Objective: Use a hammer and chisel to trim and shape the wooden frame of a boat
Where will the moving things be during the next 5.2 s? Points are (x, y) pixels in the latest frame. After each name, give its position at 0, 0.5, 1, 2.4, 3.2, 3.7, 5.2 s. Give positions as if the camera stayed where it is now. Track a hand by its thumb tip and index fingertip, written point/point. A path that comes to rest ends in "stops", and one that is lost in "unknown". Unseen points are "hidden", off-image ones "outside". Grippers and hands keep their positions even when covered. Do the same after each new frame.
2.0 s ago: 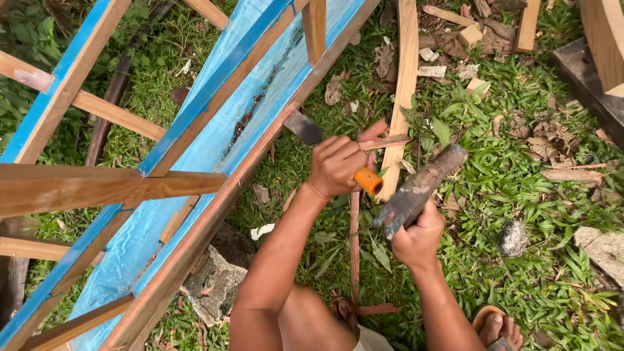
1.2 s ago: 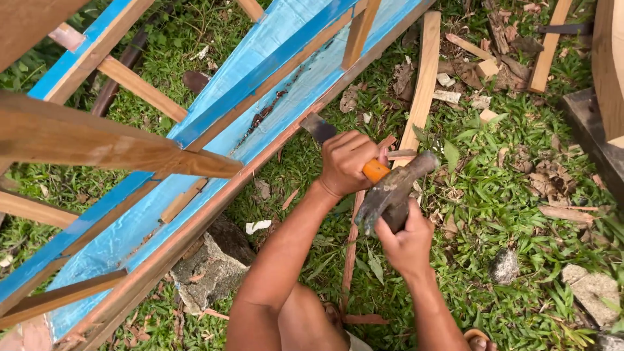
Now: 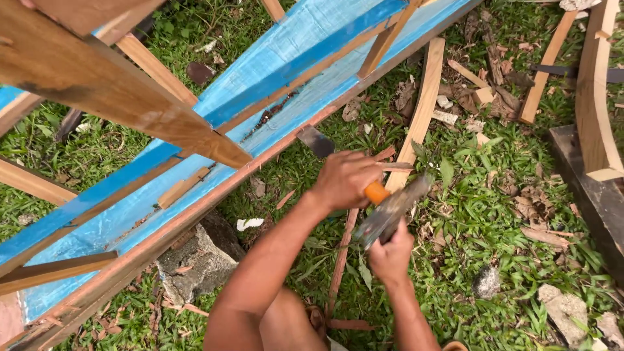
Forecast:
chisel with orange handle: (345, 167) (361, 162) (353, 155) (374, 114) (394, 112) (338, 130) (447, 35)
claw hammer with black handle: (392, 220) (442, 224) (400, 210) (442, 219) (449, 181) (421, 158) (479, 168)
left hand: (379, 185)/(373, 184) (395, 177)/(385, 178) (383, 178)/(380, 174) (394, 98)/(390, 98) (412, 112)/(392, 96) (363, 120)/(361, 123) (483, 33)/(472, 36)
right hand: (371, 228)/(374, 223) (416, 225)/(422, 230) (382, 217)/(384, 214) (438, 240)/(457, 180) (437, 172)/(431, 174) (406, 175)/(424, 165) (491, 151)/(491, 167)

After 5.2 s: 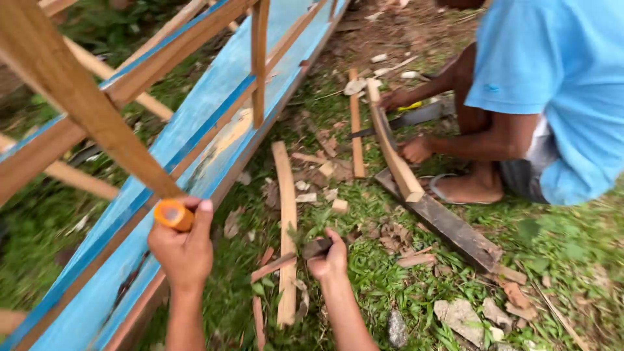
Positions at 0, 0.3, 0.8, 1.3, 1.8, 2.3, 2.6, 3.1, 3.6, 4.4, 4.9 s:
chisel with orange handle: (174, 215) (224, 191) (204, 197) (171, 207) (158, 210) (167, 210) (163, 209) (206, 213) (182, 211) (184, 216) (176, 218)
claw hammer with black handle: (322, 247) (321, 233) (304, 197) (316, 192) (275, 201) (311, 196) (309, 185) (278, 199) (275, 201) (277, 202) (267, 216)
left hand: (202, 203)/(200, 204) (243, 183)/(239, 179) (240, 182)/(235, 192) (205, 177)/(208, 191) (192, 180)/(199, 194) (197, 177)/(200, 191) (195, 177)/(198, 190) (244, 187)/(242, 189) (217, 185)/(212, 192) (216, 186)/(217, 198) (218, 189)/(217, 197)
right hand: (324, 229)/(329, 242) (319, 218)/(320, 228) (276, 205)/(292, 192) (255, 227)/(269, 201) (250, 232)/(263, 226) (252, 227)/(266, 208) (281, 217)/(275, 202) (254, 227)/(266, 224) (254, 234)/(267, 222) (256, 230)/(268, 229) (251, 239)/(266, 229)

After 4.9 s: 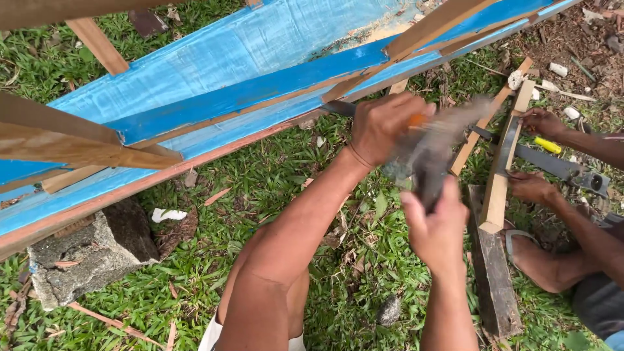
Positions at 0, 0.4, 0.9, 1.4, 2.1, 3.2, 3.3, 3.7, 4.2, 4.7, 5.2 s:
chisel with orange handle: (380, 114) (388, 118) (417, 156) (379, 174) (337, 210) stops
claw hammer with black handle: (430, 175) (569, 277) (562, 196) (459, 215) (382, 245) stops
small wooden marking block: (71, 177) (71, 177) (71, 177) (71, 177) (71, 177) (310, 104) (328, 98) (396, 78) (441, 41) (439, 44) (392, 54)
left hand: (436, 117)/(418, 120) (428, 107)/(410, 120) (450, 165)/(448, 143) (402, 200)/(409, 185) (383, 219)/(376, 191) unknown
right hand: (413, 191)/(427, 189) (593, 305)/(608, 267) (519, 200)/(511, 200) (428, 210)/(433, 221) (392, 215)/(398, 224) (322, 226)/(311, 196) (330, 201)/(324, 187) (408, 100)/(420, 85) (439, 66)/(451, 57) (435, 68)/(446, 61) (411, 82)/(420, 74)

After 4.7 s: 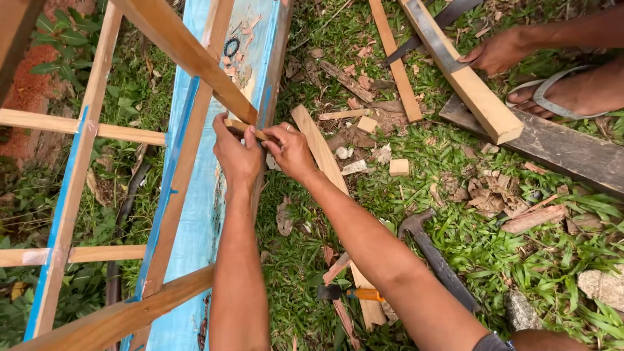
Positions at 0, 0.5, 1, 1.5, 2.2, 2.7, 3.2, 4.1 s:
small wooden marking block: (246, 130) (236, 175) (241, 183) (243, 229) (240, 248) (235, 207) (255, 123) (238, 247)
left hand: (248, 130)/(225, 115) (242, 174)/(215, 162) (238, 185)/(217, 176) (238, 227)/(220, 224) (215, 243)/(213, 238) (232, 205)/(216, 201) (258, 120)/(236, 114) (224, 238)/(216, 238)
right hand: (264, 143)/(262, 132) (258, 184)/(253, 174) (260, 192)/(255, 182) (249, 236)/(246, 226) (245, 249)/(241, 242) (250, 214)/(245, 204) (268, 136)/(265, 126) (243, 252)/(238, 245)

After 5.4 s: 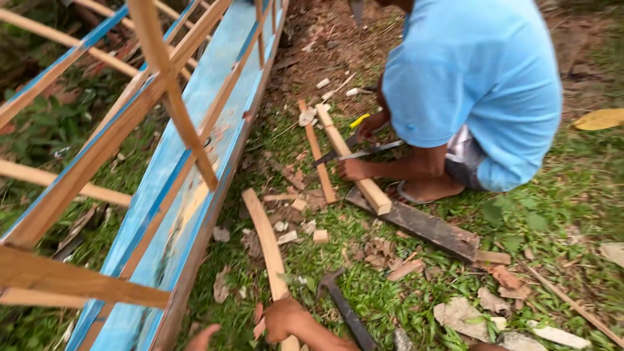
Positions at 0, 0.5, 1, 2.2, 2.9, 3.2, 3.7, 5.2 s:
claw hammer with black handle: (344, 307) hidden hidden (341, 298) (321, 269) (324, 261) (356, 247) (396, 259)
right hand: (270, 337)/(278, 333) (295, 260)/(315, 274) unknown

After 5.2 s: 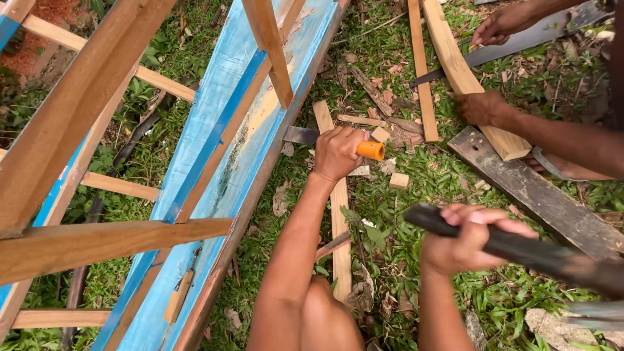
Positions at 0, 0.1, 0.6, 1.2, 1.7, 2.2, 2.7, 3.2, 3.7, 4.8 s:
chisel with orange handle: (335, 142) (334, 144) (330, 149) (327, 144) (323, 154) (321, 159) (319, 160) (315, 165) (316, 173) (310, 178)
claw hammer with black handle: (527, 252) (385, 196) (480, 208) (417, 199) (364, 201) (540, 266) (420, 209) (360, 211) (536, 265) (390, 221)
left hand: (362, 146)/(362, 140) (362, 149)/(357, 144) (358, 152)/(353, 149) (355, 139)/(348, 144) (354, 154)/(346, 157) (349, 159)/(345, 159) (346, 162)/(342, 160) (344, 170)/(339, 168) (345, 175)/(340, 173) (339, 183)/(334, 180)
right hand: (448, 208)/(471, 206) (382, 203)/(394, 189) (431, 209)/(450, 203) (390, 211)/(403, 207) (356, 221)/(362, 207) (519, 233)/(556, 241) (396, 220)/(408, 214) (347, 232)/(355, 212) (521, 243)/(552, 247) (372, 235)/(381, 226)

